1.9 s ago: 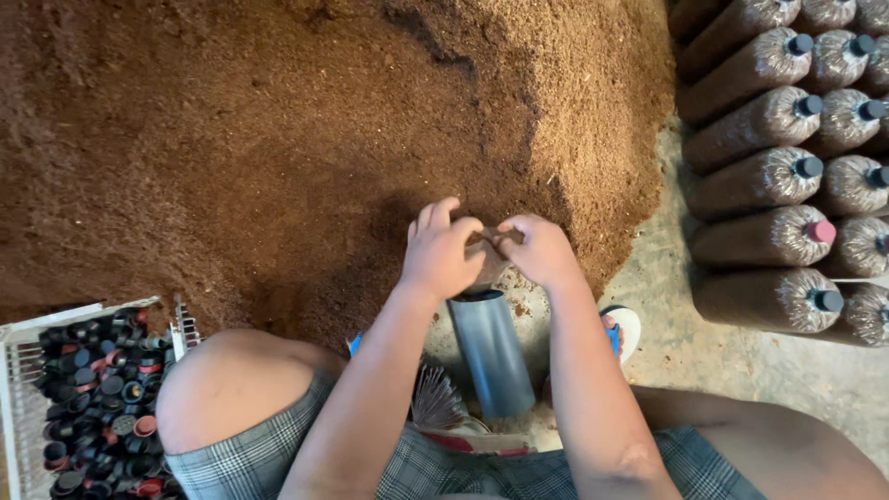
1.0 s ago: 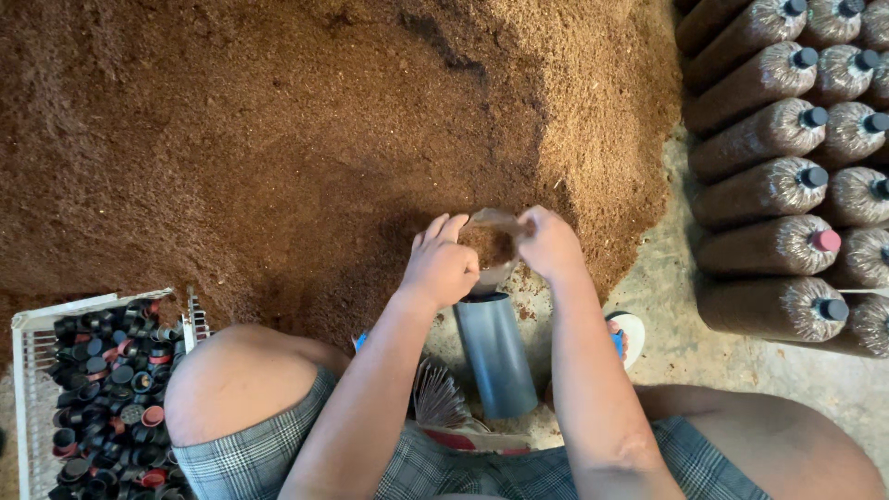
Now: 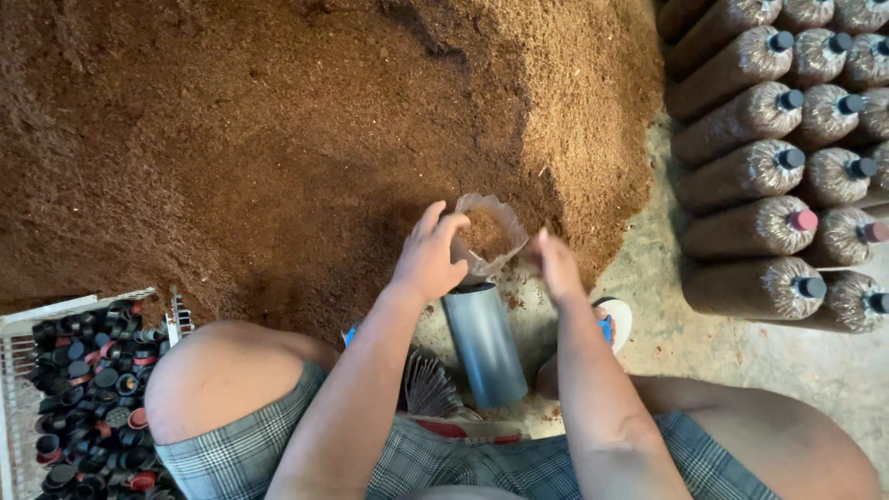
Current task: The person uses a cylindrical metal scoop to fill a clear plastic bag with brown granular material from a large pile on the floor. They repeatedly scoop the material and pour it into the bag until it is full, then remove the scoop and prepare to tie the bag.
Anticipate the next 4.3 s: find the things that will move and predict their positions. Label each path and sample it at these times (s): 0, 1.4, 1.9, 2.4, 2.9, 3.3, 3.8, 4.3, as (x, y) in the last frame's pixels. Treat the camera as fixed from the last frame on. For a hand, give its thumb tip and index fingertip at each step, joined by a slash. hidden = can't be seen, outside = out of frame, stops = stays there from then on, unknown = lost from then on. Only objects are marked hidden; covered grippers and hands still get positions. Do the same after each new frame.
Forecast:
gray cylindrical scoop: (485, 344) (502, 346) (471, 328) (445, 327) (450, 343) (437, 324) (409, 292) (383, 260)
left hand: (463, 265)/(466, 222) (489, 325)/(471, 311) (439, 309)/(423, 316) (420, 288)/(414, 323) (436, 331)/(426, 333) (448, 302)/(426, 314) (426, 284)/(398, 293) (401, 247)/(368, 252)
right hand: (536, 228)/(523, 245) (524, 282)/(569, 303) (488, 297)/(488, 310) (445, 288)/(450, 295) (428, 332)/(463, 299) (429, 326)/(454, 286) (394, 298)/(427, 259) (380, 261)/(413, 214)

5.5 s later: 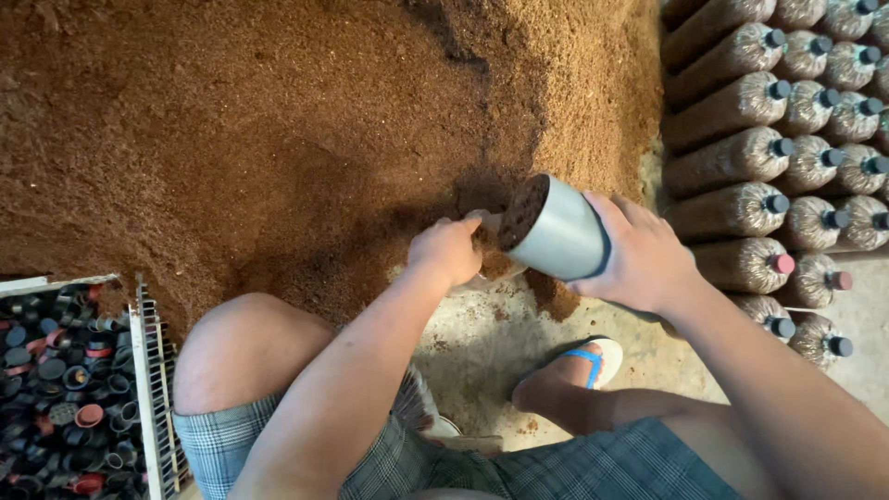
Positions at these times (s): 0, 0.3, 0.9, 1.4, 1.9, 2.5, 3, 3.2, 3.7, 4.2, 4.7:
gray cylindrical scoop: (590, 247) (609, 239) (606, 213) (604, 204) (591, 223) (416, 288) (414, 323) (403, 296) (397, 263) (390, 246) (513, 223)
left hand: (480, 250)/(478, 221) (473, 252)/(476, 223) (471, 251)/(474, 237) (479, 241)/(471, 241) (474, 252)/(470, 242) (368, 300)/(362, 302) (406, 315)/(403, 320) (402, 281)/(398, 289) (392, 245)/(382, 251) (360, 192)/(353, 213) (483, 243)/(463, 235)
right hand: (568, 289)/(585, 193) (589, 292)/(572, 210) (594, 271)/(547, 215) (595, 262)/(539, 212) (568, 275)/(566, 174) (388, 318)/(436, 231) (402, 322)/(439, 287) (392, 299)/(434, 264) (386, 254)/(426, 228) (360, 235)/(427, 194) (470, 223)/(529, 147)

